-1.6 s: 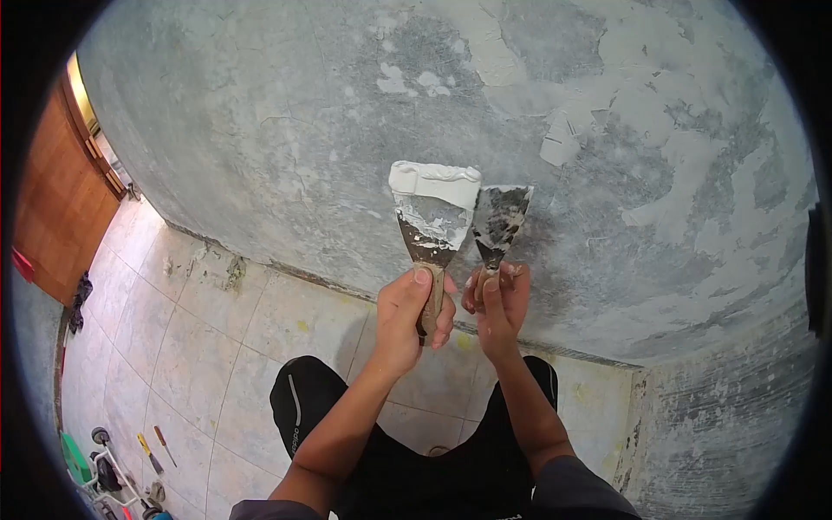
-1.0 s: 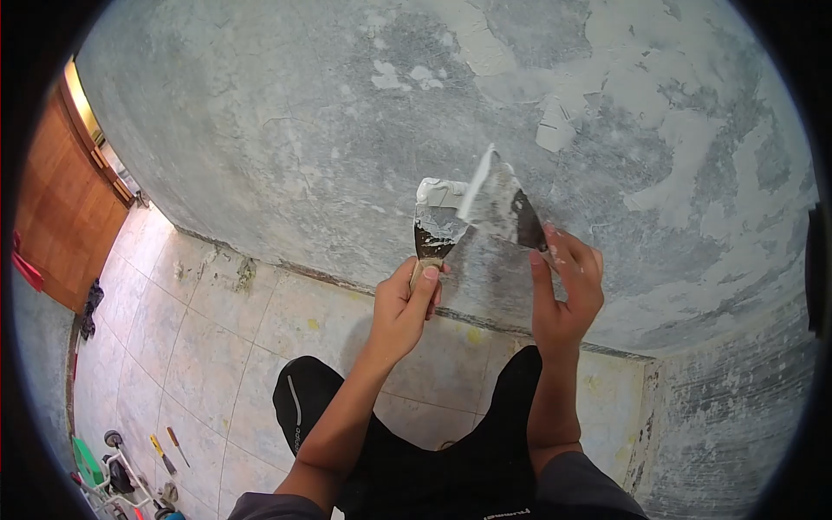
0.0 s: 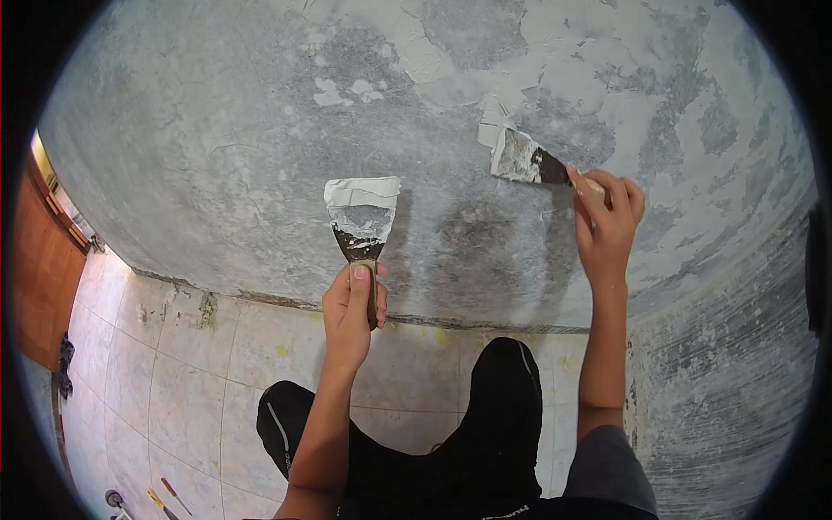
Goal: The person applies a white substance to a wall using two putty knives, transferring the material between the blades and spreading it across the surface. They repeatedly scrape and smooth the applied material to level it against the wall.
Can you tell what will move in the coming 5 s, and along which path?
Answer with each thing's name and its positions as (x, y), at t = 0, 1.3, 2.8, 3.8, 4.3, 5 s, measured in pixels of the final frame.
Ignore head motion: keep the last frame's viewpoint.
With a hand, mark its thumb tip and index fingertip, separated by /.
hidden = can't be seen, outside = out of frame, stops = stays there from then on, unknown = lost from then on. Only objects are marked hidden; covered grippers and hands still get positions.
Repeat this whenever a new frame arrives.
wide putty knife with wooden handle: (361, 240) (372, 250) (425, 248) (411, 252) (404, 254) (390, 251)
narrower putty knife with wooden handle: (545, 168) (578, 219) (546, 168) (559, 213) (471, 234) (550, 197)
left hand: (359, 264)/(384, 271) (367, 273)/(390, 281) (417, 271)/(440, 283) (402, 271)/(426, 284) (389, 273)/(416, 287) (375, 269)/(405, 283)
right hand: (581, 200)/(570, 172) (601, 249)/(600, 225) (582, 198)/(575, 174) (588, 239)/(586, 219) (506, 266)/(502, 238) (581, 220)/(574, 199)

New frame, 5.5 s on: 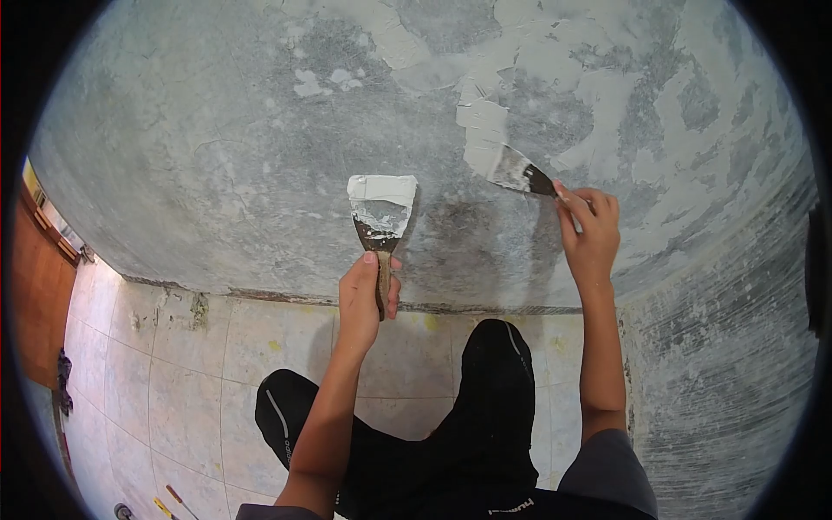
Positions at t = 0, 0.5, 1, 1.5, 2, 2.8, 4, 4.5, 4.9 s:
wide putty knife with wooden handle: (380, 234) (388, 234) (391, 233) (396, 236) (376, 233) (388, 235) (387, 237) (391, 238) (383, 235)
narrower putty knife with wooden handle: (536, 181) (520, 175) (505, 191) (475, 228) (512, 226) (524, 198) (513, 201) (476, 232) (529, 167)
left hand: (366, 250)/(395, 264) (375, 251)/(402, 266) (377, 249)/(405, 264) (384, 251)/(408, 266) (361, 249)/(387, 261) (376, 250)/(401, 263) stops
right hand: (562, 206)/(557, 185) (549, 202)/(544, 180) (524, 218)/(526, 199) (494, 262)/(502, 237) (527, 260)/(534, 239) (516, 232)/(526, 222) (504, 232)/(513, 235) (488, 267)/(497, 245) (512, 199)/(528, 195)

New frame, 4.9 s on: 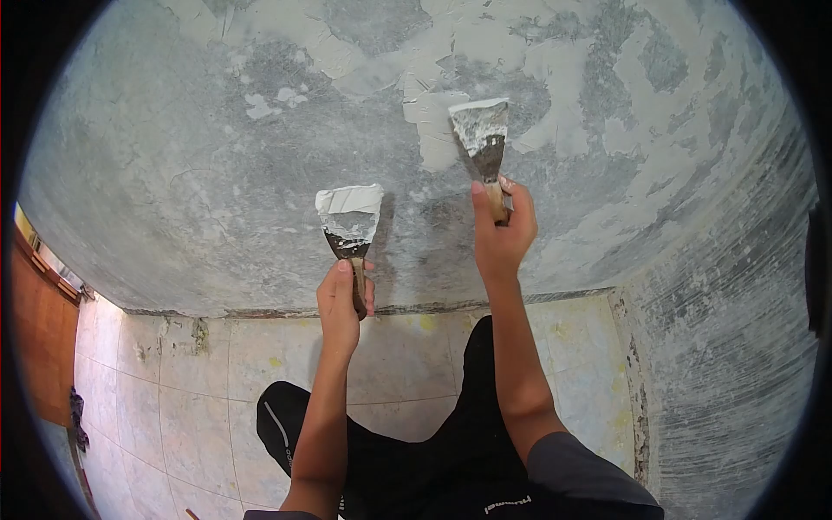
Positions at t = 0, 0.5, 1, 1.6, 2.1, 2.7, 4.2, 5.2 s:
wide putty knife with wooden handle: (350, 240) (352, 244) (357, 240) (362, 242) (366, 242) hidden (368, 239) hidden
narrower putty knife with wooden handle: (487, 153) (490, 163) (497, 168) (444, 225) (431, 229) (496, 153) (495, 180) (498, 191)
right hand: (473, 188)/(490, 182) (476, 190)/(490, 196) (490, 196)/(499, 202) (460, 249)/(474, 236) (450, 263)/(457, 242) (486, 178)/(501, 188) (488, 210)/(502, 216) (489, 220)/(511, 197)

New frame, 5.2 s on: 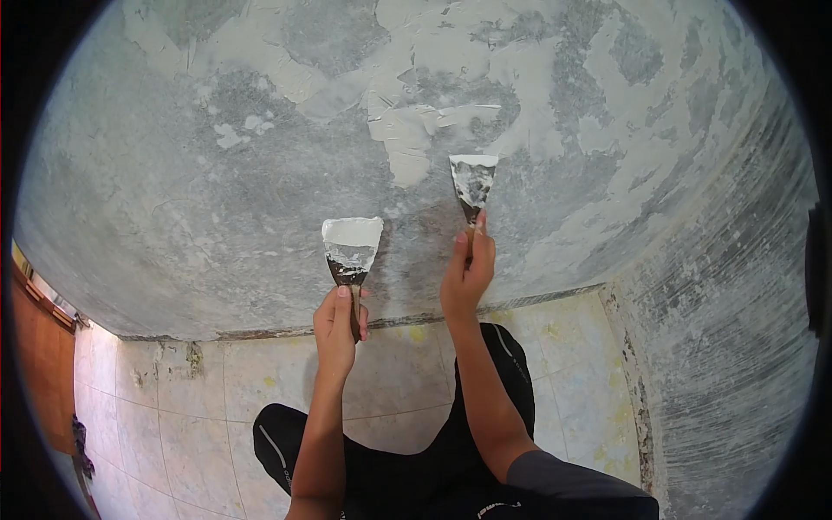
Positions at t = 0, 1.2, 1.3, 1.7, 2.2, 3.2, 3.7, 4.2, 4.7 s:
narrower putty knife with wooden handle: (472, 201) (488, 191) (496, 164) (493, 187) (481, 234) (501, 164) (500, 175) (508, 181) (499, 206)
right hand: (464, 232)/(485, 207) (493, 213)/(468, 223) (498, 194)/(471, 207) (497, 214)/(473, 225) (488, 265)/(474, 260) (491, 196)/(506, 193) (489, 202)/(502, 204) (501, 207)/(512, 208) (495, 233)/(505, 236)

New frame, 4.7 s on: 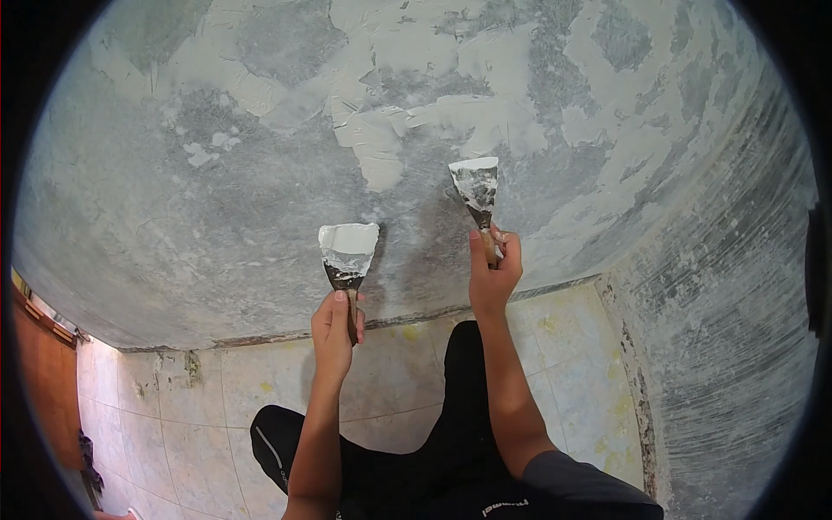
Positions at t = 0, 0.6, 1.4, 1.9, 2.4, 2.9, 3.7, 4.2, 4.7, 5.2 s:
wide putty knife with wooden handle: (346, 273) (347, 274) (348, 276) (351, 276) (360, 277) (370, 277) (347, 276) (352, 282) (347, 282) (337, 276)
narrower putty knife with wooden handle: (480, 205) (494, 184) (510, 168) (526, 163) (556, 172) (521, 174) (542, 177) (521, 173) (536, 185) (457, 181)
right hand: (476, 234)/(487, 236) (488, 221)/(500, 217) (522, 193)/(510, 204) (542, 183)/(541, 198) (560, 198)/(557, 197) (532, 198)/(545, 193) (552, 203)/(551, 190) (537, 188)/(553, 194) (548, 200)/(564, 208) (468, 202)/(479, 212)

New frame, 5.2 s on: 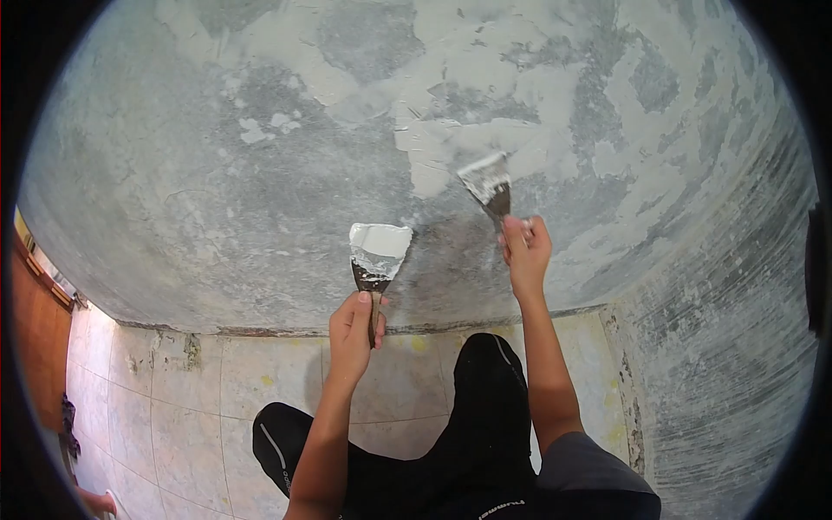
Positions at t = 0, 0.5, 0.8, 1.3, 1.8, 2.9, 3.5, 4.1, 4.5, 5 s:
wide putty knife with wooden handle: (374, 273) (374, 270) (375, 271) (376, 272) (399, 275) (402, 275) (403, 282) (407, 283) stops
narrower putty knife with wooden handle: (495, 198) (530, 222) (530, 214) (546, 210) (541, 253) (544, 211) (561, 236) (548, 213) (555, 233) (536, 215)
left hand: (361, 291)/(386, 303) (359, 287)/(384, 298) (362, 288)/(386, 299) (363, 289)/(387, 300) (385, 290)/(406, 305) (391, 288)/(410, 304) (392, 294)/(408, 308) unknown
right hand: (503, 219)/(512, 229) (535, 241)/(542, 256) (546, 234)/(554, 246) (564, 228)/(572, 239) (548, 279)/(557, 279) (557, 234)/(566, 228) (565, 251)/(575, 248) (564, 235)/(573, 233) (556, 256)/(567, 258) (531, 253)/(541, 260)

